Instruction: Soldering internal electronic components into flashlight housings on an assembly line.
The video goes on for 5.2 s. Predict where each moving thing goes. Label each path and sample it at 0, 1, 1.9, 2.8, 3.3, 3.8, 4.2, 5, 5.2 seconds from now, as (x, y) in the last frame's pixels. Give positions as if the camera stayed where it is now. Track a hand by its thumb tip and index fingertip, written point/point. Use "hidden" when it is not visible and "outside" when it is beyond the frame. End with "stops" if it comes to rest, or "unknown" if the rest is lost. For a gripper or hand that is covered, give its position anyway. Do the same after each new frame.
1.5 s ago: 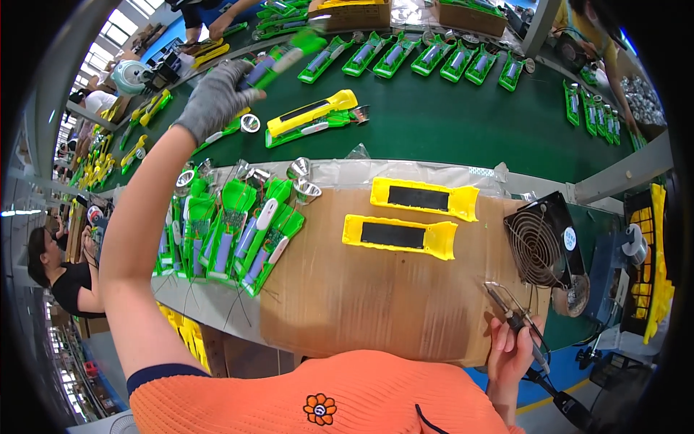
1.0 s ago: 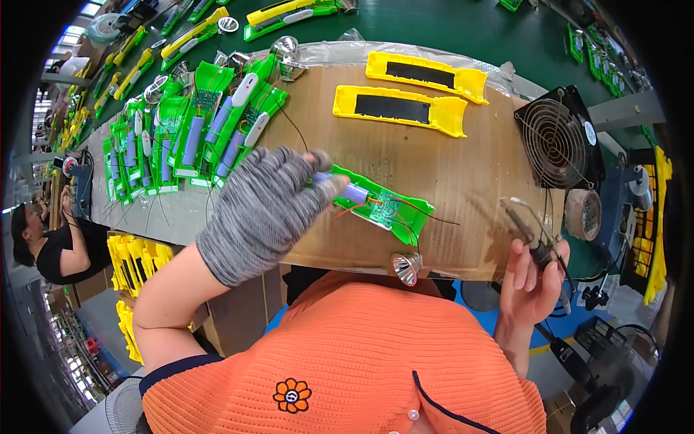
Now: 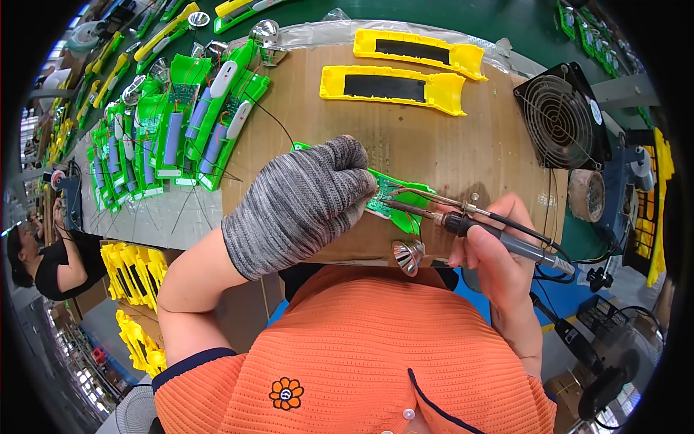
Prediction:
soldering iron: (466, 226) (511, 211) (526, 190) (496, 201) (492, 197) (513, 203) (519, 207) (510, 202) (518, 205)
green flashlight housing with circuit board: (374, 193) (373, 195) (387, 202) stops
yellow flashlight cover with black panel: (391, 88) (391, 88) (440, 148) (444, 177) (447, 176) (454, 182) (457, 182) (446, 172) (445, 170)
left hand: (360, 199)/(366, 188) (360, 198)/(366, 187) (406, 177)/(426, 168) (401, 155)/(408, 149) (399, 157)/(406, 149) (399, 156)/(405, 149) (397, 157)/(402, 148) (405, 197)/(418, 185) (433, 193)/(432, 182)
right hand: (474, 231)/(486, 223) (529, 217)/(528, 214) (541, 195)/(541, 195) (508, 202)/(514, 199) (503, 198)/(510, 197) (525, 205)/(528, 202) (531, 212)/(533, 207) (523, 211)/(522, 208) (533, 214)/(531, 208)

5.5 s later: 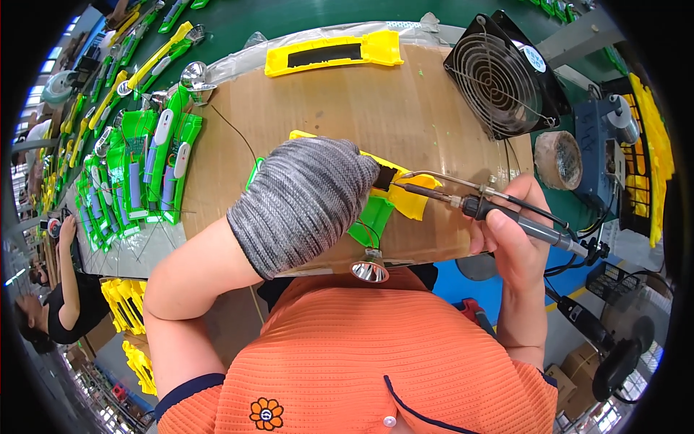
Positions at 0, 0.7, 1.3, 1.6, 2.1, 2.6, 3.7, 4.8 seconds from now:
soldering iron: (479, 208) (460, 202) (486, 207) (480, 196) (459, 164) (492, 196) (419, 241) (449, 223)
green flashlight housing with circuit board: (360, 217) (360, 217) (360, 217) (360, 217) (360, 217) (360, 217) (326, 201) (324, 205)
yellow flashlight cover with black panel: (374, 174) (385, 180) (390, 179) (390, 180) (358, 158) (332, 154) stops
left hand: (364, 187)/(357, 180) (375, 186)/(366, 179) (358, 180)/(353, 173) (354, 174)/(348, 168) (343, 170)/(335, 162) (299, 181)/(269, 192) (301, 217)/(300, 209) (300, 219)/(302, 210)
right hand: (495, 212)/(506, 200) (465, 210)/(480, 201) (491, 217)/(507, 208) (498, 202)/(496, 203) (480, 169)/(478, 173) (510, 204)/(511, 208) (430, 249)/(447, 238) (463, 225)/(472, 223)

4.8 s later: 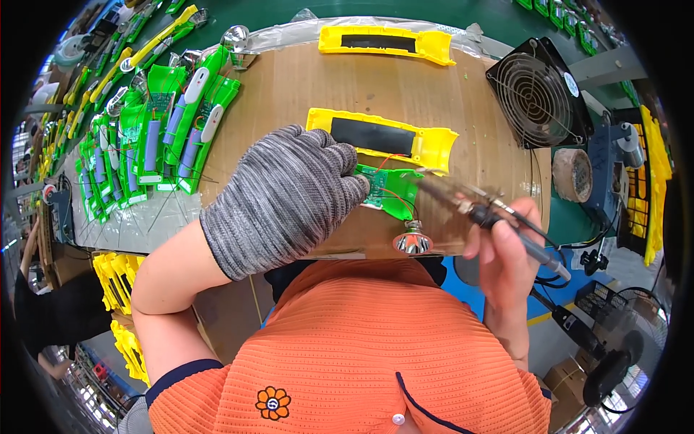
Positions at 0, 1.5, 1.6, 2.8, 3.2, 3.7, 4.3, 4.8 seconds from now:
soldering iron: (486, 217) (516, 192) (514, 191) (521, 191) (507, 230) (459, 206) (450, 201) (438, 203)
green flashlight housing with circuit board: (369, 187) (207, 14) stops
yellow flashlight cover with black panel: (385, 42) (385, 59) (364, 87) (345, 92) stops
green flashlight housing with circuit board: hidden outside outside (325, 137) (336, 168) (345, 172) (344, 171) (353, 174)
left hand: (344, 198)/(347, 189) (363, 112)/(378, 52) (344, 126)/(359, 63) (254, 136)/(276, 103) (317, 185)/(324, 164) (333, 184)/(342, 174) (338, 186)/(338, 174) (331, 187)/(337, 173)
right hand: (499, 220)/(505, 219) (529, 195)/(526, 203) (528, 197)/(525, 205) (537, 197)/(535, 206) (528, 238)/(526, 227) (472, 209)/(485, 201) (462, 202)/(476, 197) (448, 205)/(463, 196)

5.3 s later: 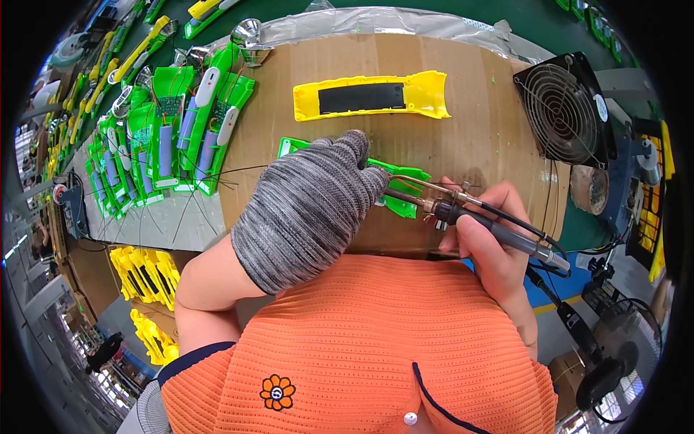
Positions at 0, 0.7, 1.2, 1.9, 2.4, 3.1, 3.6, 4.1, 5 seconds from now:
soldering iron: (453, 215) (540, 196) (539, 174) (495, 183) (483, 184) (490, 182) (515, 186) (515, 191) (534, 196)
yellow flashlight cover with black panel: (369, 97) (369, 97) (369, 97) (429, 160) (429, 161) (432, 159) (442, 164) (443, 163) (424, 142)
left hand: (356, 193)/(362, 179) (346, 167)/(348, 151) (435, 193)/(455, 173) (385, 145)/(389, 138) (383, 149)/(383, 142) (393, 147)/(393, 141) (387, 147)/(387, 141) (389, 179)/(395, 169) (413, 163)/(414, 149)
right hand: (463, 219)/(478, 212) (557, 208)/(555, 196) (559, 185)/(553, 187) (508, 185)/(517, 181) (495, 184)/(505, 181) (500, 182)/(509, 180) (526, 190)/(533, 185) (528, 198)/(529, 198) (547, 203)/(554, 195)

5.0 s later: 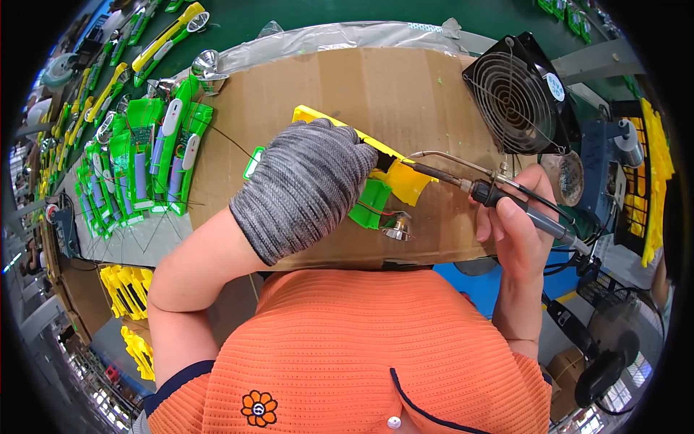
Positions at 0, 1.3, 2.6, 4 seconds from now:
soldering iron: (489, 194) (463, 180) (483, 174) (425, 224)
yellow flashlight cover with black panel: (372, 152) (397, 161) (397, 163) (346, 136)
green flashlight housing with circuit board: (363, 202) (363, 202) (363, 202) (331, 182)
left hand: (360, 174)/(360, 160) (364, 155)/(359, 149) (357, 155)/(350, 148) (308, 190)/(313, 181)
right hand: (503, 200)/(512, 190) (470, 183)/(484, 174) (501, 182)/(494, 190) (440, 227)/(450, 221)

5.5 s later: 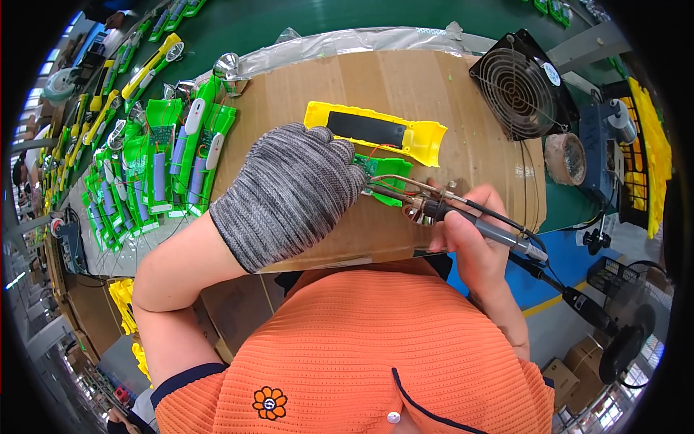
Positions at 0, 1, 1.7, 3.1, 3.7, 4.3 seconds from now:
soldering iron: (445, 213) (506, 175) (504, 130) (506, 136) (516, 165) (516, 160)
yellow flashlight cover with black panel: (373, 129) (370, 83) (206, 18) stops
green flashlight housing with circuit board: (369, 175) (372, 107) (197, 40) stops
bunch of yellow flashlight covers: hidden hidden hidden (93, 294) (345, 101) (335, 104)
left hand: (335, 184)/(337, 178) (316, 105)/(346, 64) (90, 203)/(78, 180) (123, 311)/(88, 293) (343, 131)/(331, 79) (318, 101)/(328, 47)
right hand: (451, 213)/(463, 207) (518, 182)/(520, 188) (515, 136)/(516, 151) (515, 135)/(515, 144) (524, 174)/(529, 175) (527, 169)/(529, 172)

